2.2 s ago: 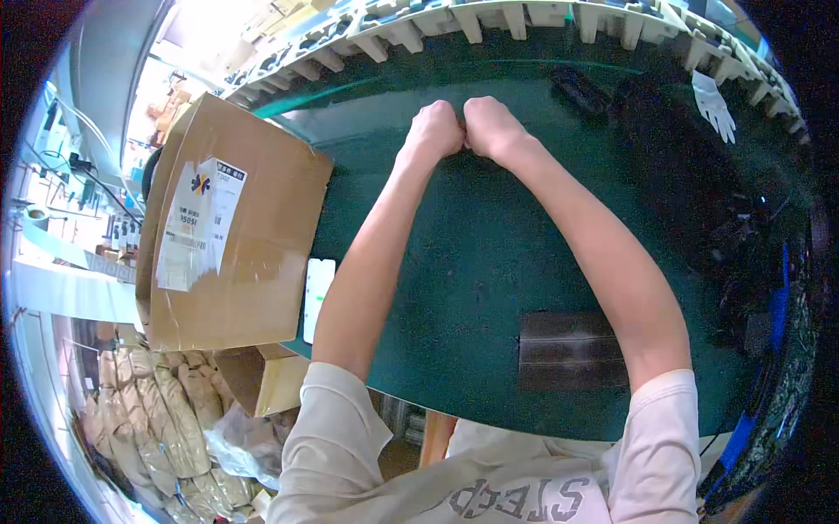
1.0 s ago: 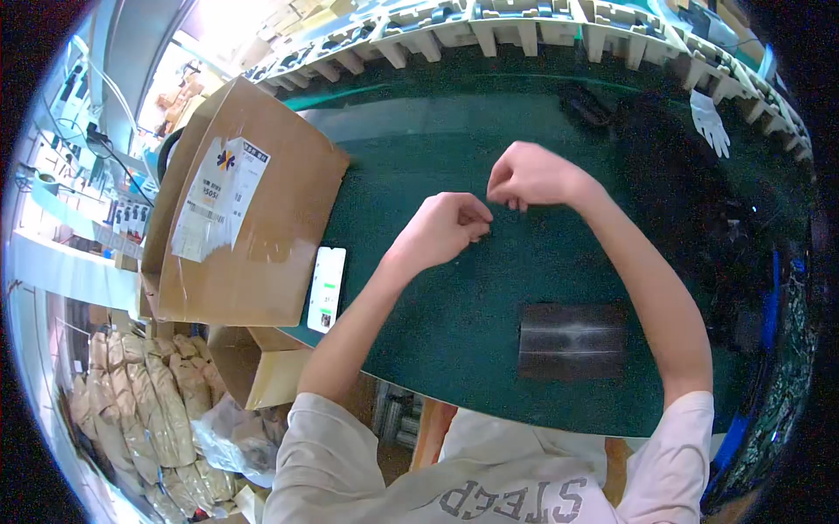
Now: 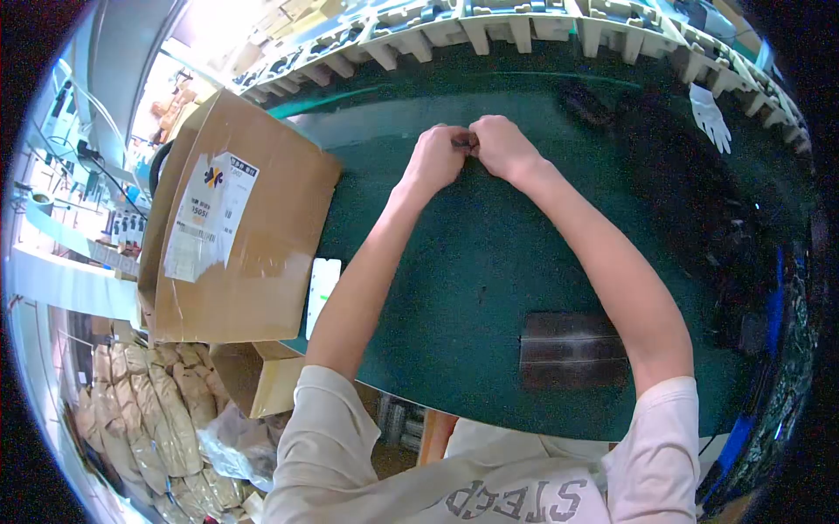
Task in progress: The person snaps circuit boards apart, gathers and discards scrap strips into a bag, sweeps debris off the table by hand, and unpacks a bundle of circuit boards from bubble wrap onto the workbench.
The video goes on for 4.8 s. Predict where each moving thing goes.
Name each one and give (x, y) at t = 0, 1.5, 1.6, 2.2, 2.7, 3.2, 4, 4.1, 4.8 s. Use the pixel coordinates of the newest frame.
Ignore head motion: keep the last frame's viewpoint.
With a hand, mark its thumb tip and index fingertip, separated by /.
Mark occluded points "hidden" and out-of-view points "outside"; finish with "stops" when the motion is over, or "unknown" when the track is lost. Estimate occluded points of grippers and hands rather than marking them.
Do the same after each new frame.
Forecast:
black fabric bag: (682, 181) (682, 181) (682, 181) (682, 181) (682, 181) (682, 181) (695, 155) (691, 155) (705, 170)
left hand: (461, 148)/(463, 142) (481, 157)/(481, 151) (483, 154)/(483, 148) (481, 157)/(485, 150) (487, 214)/(489, 202) (471, 139)/(469, 134) (522, 197)/(523, 191) (536, 216)/(543, 207) (604, 251)/(611, 218)
right hand: (475, 150)/(479, 149) (524, 179)/(522, 181) (535, 213)/(536, 214) (512, 156)/(511, 152) (512, 161)/(508, 155) (508, 164)/(505, 164) (672, 195)/(672, 174) (683, 191)/(684, 166) (648, 198)/(658, 203)

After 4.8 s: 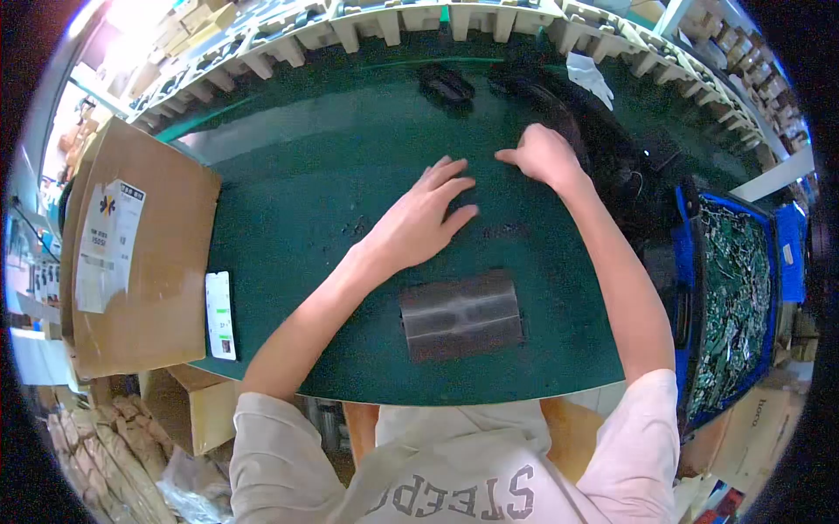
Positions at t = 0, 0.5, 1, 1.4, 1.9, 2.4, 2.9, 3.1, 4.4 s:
small black box device: (658, 265) (658, 265) (658, 265) (658, 265) (658, 265) (664, 259) (664, 241) stops
black fabric bag: (579, 126) (578, 123) (566, 142) (566, 142) (566, 142) (566, 142) (566, 142) (566, 142) (589, 132)
left hand: (468, 216)/(473, 183) (511, 234)/(506, 189) (391, 230)/(401, 201) (442, 358)/(441, 276) (469, 353)/(485, 276) (467, 351)/(479, 277) (469, 350)/(480, 280) (470, 345)/(476, 277) (598, 154)/(603, 147)
right hand: (517, 161)/(529, 165) (514, 151)/(524, 153) (593, 254)/(587, 233) (639, 330)/(656, 313) (585, 326)/(595, 300) (645, 263)/(678, 245) (640, 243)/(680, 234) (644, 266)/(675, 264) (628, 302)/(638, 279)

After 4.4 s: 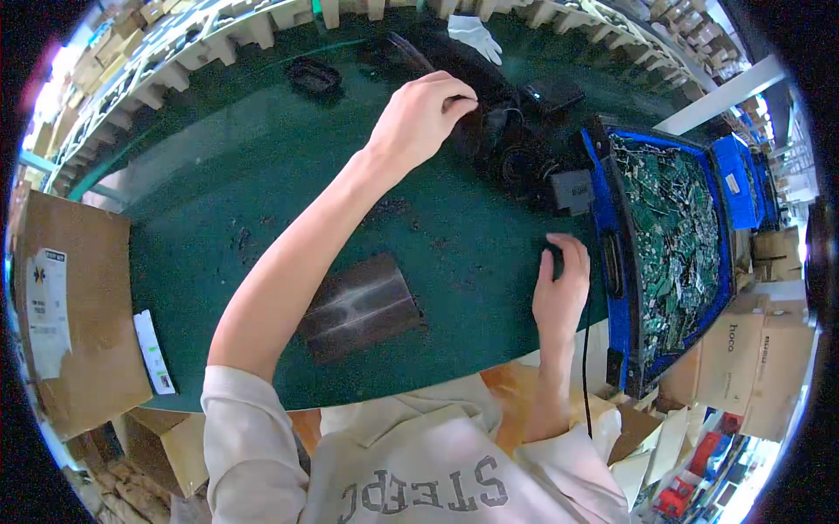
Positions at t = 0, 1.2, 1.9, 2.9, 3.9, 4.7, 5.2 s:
dark rectangular pad: (359, 308) (359, 308) (366, 305) (322, 290) (191, 342) (193, 418) (275, 410)
black fabric bag: (465, 89) (462, 87) (434, 97) stops
pile of small black debris: (400, 212) (387, 223) (377, 219) (380, 218) (235, 288) (224, 312) (229, 304)
left hand: (468, 109)/(473, 100) (434, 114)/(440, 103) (364, 351)/(342, 267) (336, 340)/(298, 261) (143, 373)/(163, 297) (155, 458)/(164, 370) (203, 442)/(263, 370)
right hand: (539, 260)/(546, 234) (437, 214)/(426, 188) (389, 255)/(414, 208) (368, 318)/(414, 243) (291, 312)/(289, 243) (194, 289)/(193, 238) (188, 313)/(179, 276)

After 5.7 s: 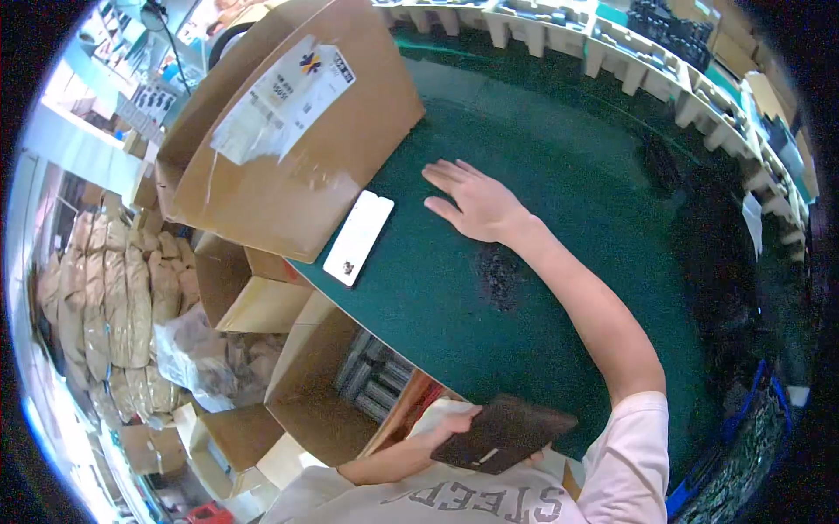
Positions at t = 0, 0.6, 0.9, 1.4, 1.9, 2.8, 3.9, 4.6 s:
dark rectangular pad: (505, 434) (517, 438) (507, 452) (522, 454) (613, 396) (617, 370) (616, 372) (607, 365)
pile of small black debris: (498, 275) (501, 272) (502, 270) (501, 275) (501, 275) (501, 275) (501, 275) (501, 292)
left hand: (465, 422)/(537, 420) (494, 434)/(540, 440) (483, 453)/(527, 459) (509, 460)/(551, 441) (596, 439)/(635, 378) (600, 398)/(659, 362) (593, 397)/(634, 337) (506, 285)/(513, 249)
right hand: (433, 199)/(430, 173) (470, 304)/(457, 263) (427, 301)/(425, 255) (542, 245)/(538, 224) (682, 309)/(658, 309) (648, 386)/(641, 397) (644, 385)/(647, 390) (478, 304)/(518, 253)

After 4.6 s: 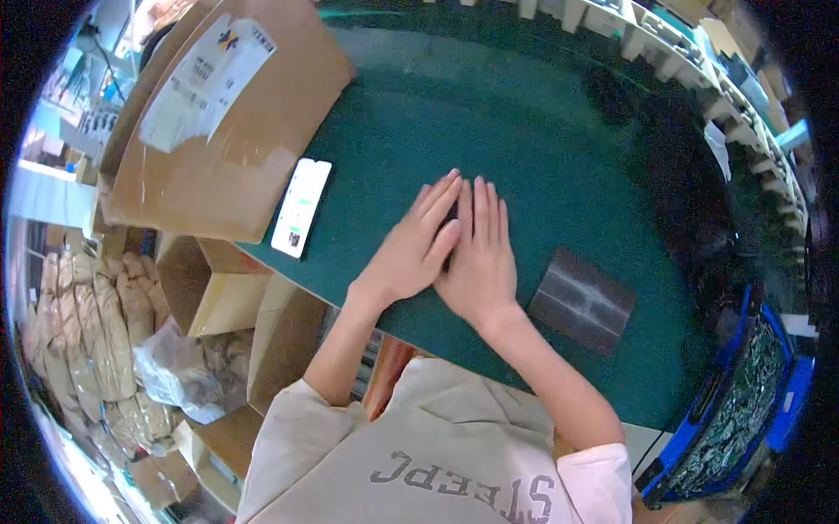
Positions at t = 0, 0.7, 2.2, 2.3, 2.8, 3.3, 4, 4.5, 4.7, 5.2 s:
pile of small black debris: (452, 236) hidden hidden hidden (459, 373) (448, 366) (478, 417) (539, 520) outside hidden
left hand: (455, 226)/(458, 189) (432, 371)/(452, 388) (458, 337)/(483, 351) (452, 334)/(478, 351) (460, 326)/(500, 350) (452, 332)/(486, 348) (480, 400)/(504, 414) outside outside outside/(566, 523)
right hand: (430, 252)/(463, 191) (408, 234)/(403, 204) (449, 395)/(439, 371) (448, 402)/(439, 381) (473, 243)/(461, 242) (416, 296)/(411, 302) (576, 399)/(555, 389) outside/(574, 515) outside outside

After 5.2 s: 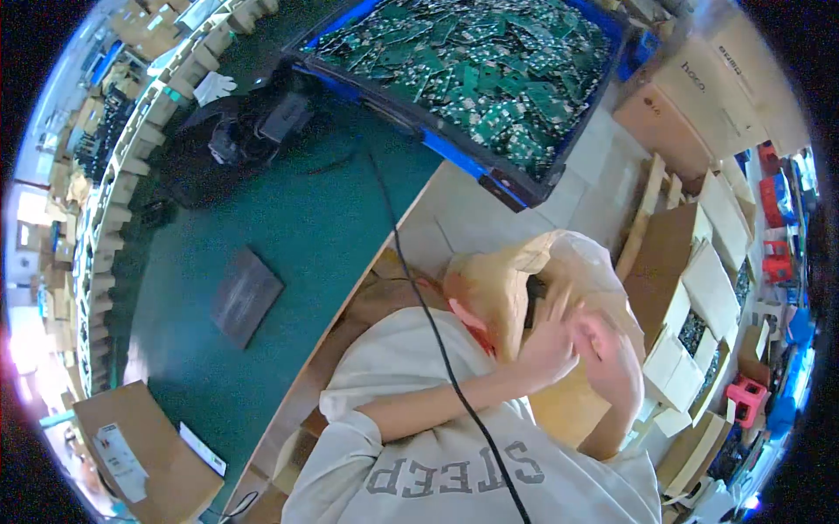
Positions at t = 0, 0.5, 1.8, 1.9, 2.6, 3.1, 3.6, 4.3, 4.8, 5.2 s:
bubble-wrapped circuit board bundle: hidden hidden (357, 474) (357, 474) (381, 458) (380, 457) (377, 460) (384, 456) (380, 449) (373, 455)
left hand: (571, 317)/(572, 305) (549, 310)/(562, 326) (352, 467)/(352, 458) (364, 457)/(366, 449) (392, 452)/(399, 453) (393, 454)/(400, 455) (398, 460)/(405, 463) (411, 451)/(418, 454) (408, 439)/(413, 441) (389, 446)/(394, 448)
right hand: (582, 335)/(577, 327) (551, 320)/(544, 345) (238, 438)/(231, 427) (244, 437)/(244, 437) (248, 428)/(263, 430) (251, 427)/(262, 428) (248, 430)/(257, 430) (255, 435)/(252, 435) stops

